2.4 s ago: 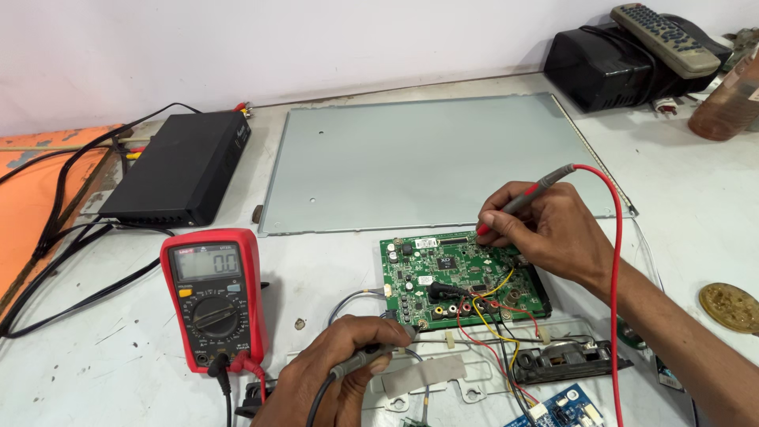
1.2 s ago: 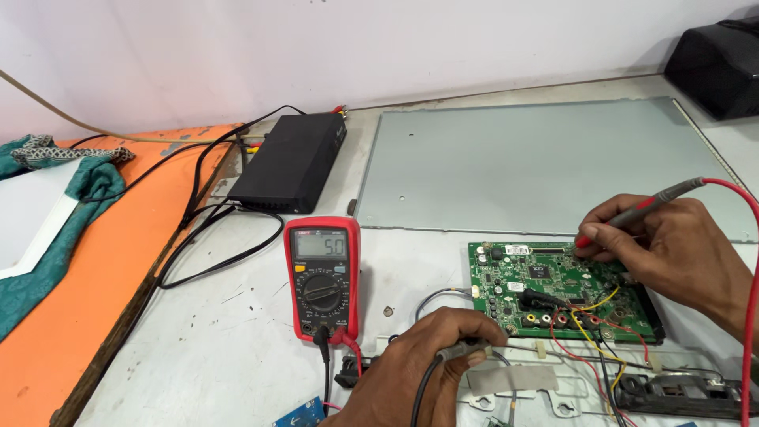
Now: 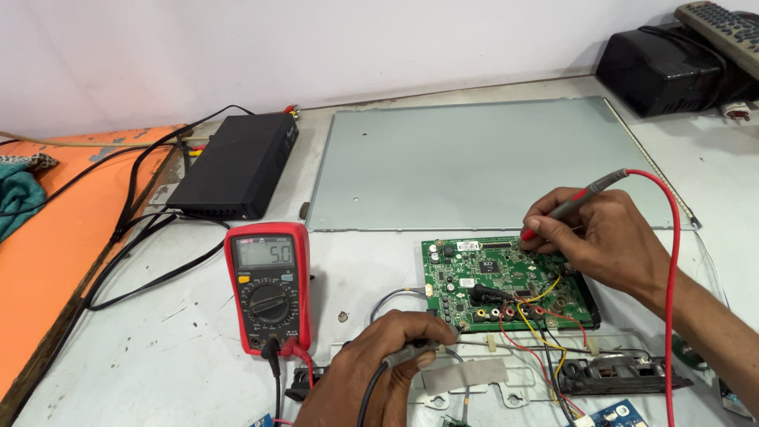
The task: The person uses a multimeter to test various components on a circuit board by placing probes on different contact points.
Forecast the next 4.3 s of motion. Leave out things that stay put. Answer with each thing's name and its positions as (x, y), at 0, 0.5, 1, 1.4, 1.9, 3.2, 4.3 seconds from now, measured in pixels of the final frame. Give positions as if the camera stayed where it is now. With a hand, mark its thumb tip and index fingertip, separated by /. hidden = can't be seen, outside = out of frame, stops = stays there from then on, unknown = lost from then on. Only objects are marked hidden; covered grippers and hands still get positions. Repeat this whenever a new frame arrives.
right hand: (531, 220)/(530, 226) (533, 220)/(531, 228) (533, 222)/(536, 231) (536, 222)/(538, 231) (533, 219)/(531, 227) (531, 220)/(536, 230) (547, 216)/(548, 223)

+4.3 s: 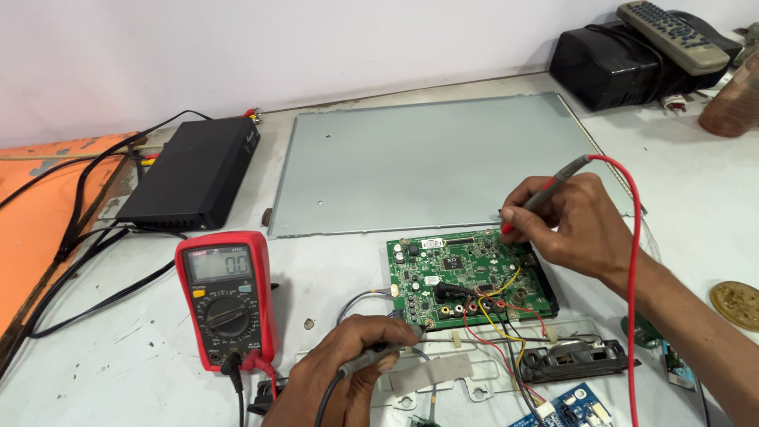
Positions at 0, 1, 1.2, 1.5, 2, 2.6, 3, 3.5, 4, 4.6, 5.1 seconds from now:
red and grey multimeter probe: (542, 195) (532, 199) (529, 204) (536, 204) (530, 202) (554, 179) (556, 178) (556, 179) (553, 180) (552, 181) (542, 198)
right hand: (509, 212)/(511, 219) (504, 220)/(502, 222) (501, 223)/(505, 225) (502, 224)/(509, 229) (501, 224)/(505, 224) (518, 196)/(514, 205) (521, 192)/(518, 200) (524, 193)/(521, 201) (522, 195)/(520, 204) (521, 197)/(518, 206) (508, 220)/(506, 225)

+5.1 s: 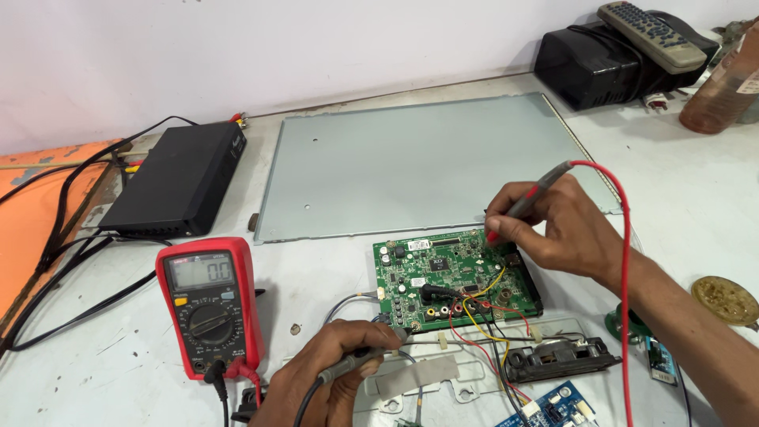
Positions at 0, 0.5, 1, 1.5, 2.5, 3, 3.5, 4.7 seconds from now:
red and grey multimeter probe: (528, 199) (520, 207) (519, 212) (521, 212) stops
black and grey multimeter probe: (355, 362) (358, 360) (361, 360) (373, 356) (355, 362) stops
right hand: (495, 222)/(493, 226) (494, 229)/(493, 234) (493, 236)/(495, 238) (490, 237)/(498, 238) (500, 226)/(499, 231) (497, 230)/(495, 234) stops

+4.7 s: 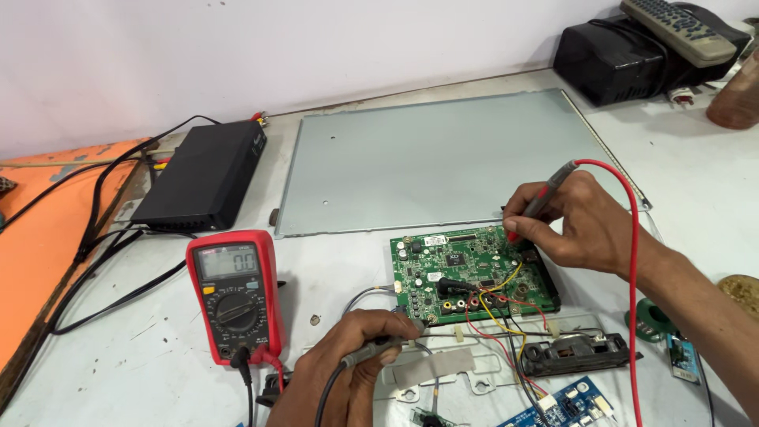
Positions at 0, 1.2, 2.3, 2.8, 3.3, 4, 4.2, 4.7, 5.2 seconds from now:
red and grey multimeter probe: (540, 199) (535, 204) (540, 206) (546, 204) (550, 190) (527, 212) (530, 205) (510, 219) (486, 245)
black and grey multimeter probe: (376, 348) (375, 350) (383, 350) (385, 350) (378, 351) (384, 349) (388, 356) stops
left hand: (387, 338)/(400, 339) (385, 342)/(397, 341) (385, 356)/(405, 338) (388, 359)/(406, 336) (386, 346)/(401, 336) (378, 367)/(405, 332) (384, 374)/(410, 339) (388, 374)/(410, 342) (380, 377)/(408, 337)
right hand: (514, 225)/(515, 228) (511, 229)/(512, 232) (507, 230)/(514, 236) (514, 229)/(522, 232) (507, 223)/(503, 230) (483, 249)/(484, 254) (482, 233)/(480, 239) (468, 246)/(464, 249) (447, 275)/(442, 275)

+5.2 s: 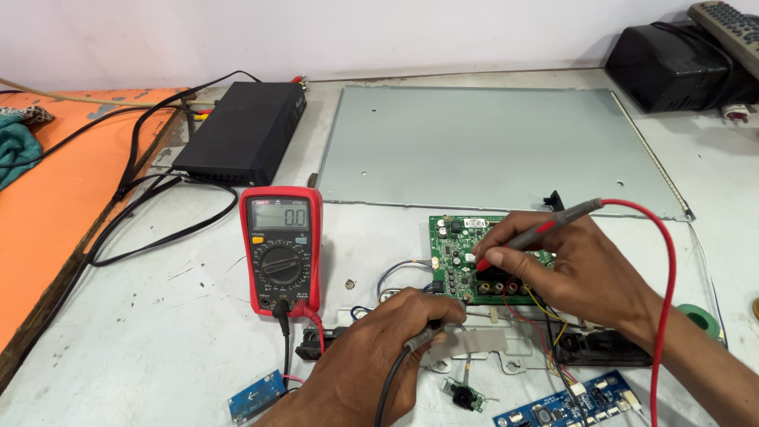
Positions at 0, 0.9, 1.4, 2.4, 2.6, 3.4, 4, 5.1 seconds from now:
red and grey multimeter probe: (536, 232) (520, 254) (519, 254) (518, 255) (515, 258) (520, 260) (519, 261) (511, 261)
right hand: (492, 257)/(484, 258) (486, 276)/(474, 270) (480, 278)/(473, 270) (484, 279)/(478, 274) (484, 283)/(478, 275) (485, 284)/(489, 275) (482, 284)/(486, 279) (475, 281)/(477, 271)

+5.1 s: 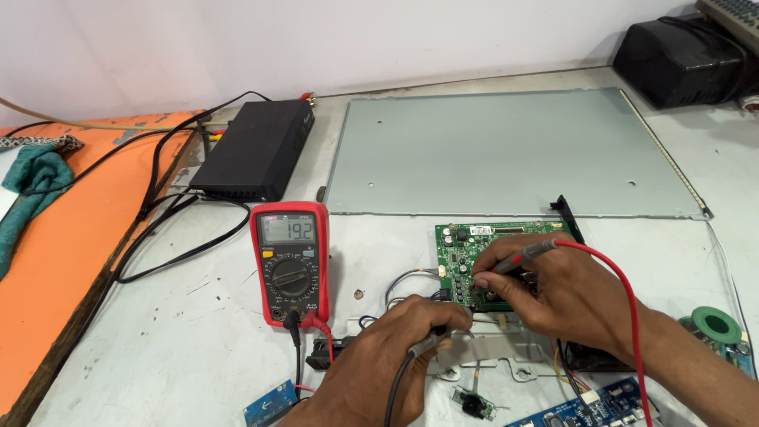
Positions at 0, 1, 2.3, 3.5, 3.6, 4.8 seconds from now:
red and grey multimeter probe: (512, 262) (512, 260) (532, 239) (509, 257) (514, 253) (512, 251)
black and grey multimeter probe: (433, 339) (430, 342) (468, 327) stops
left hand: (433, 349)/(458, 322) (424, 350)/(456, 325) (480, 392)/(478, 366) (470, 394)/(474, 367) stops
right hand: (477, 284)/(480, 274) (483, 280)/(479, 272) (488, 260)/(479, 258) (473, 279)/(463, 269) (474, 272)/(468, 266) (471, 269)/(471, 264)

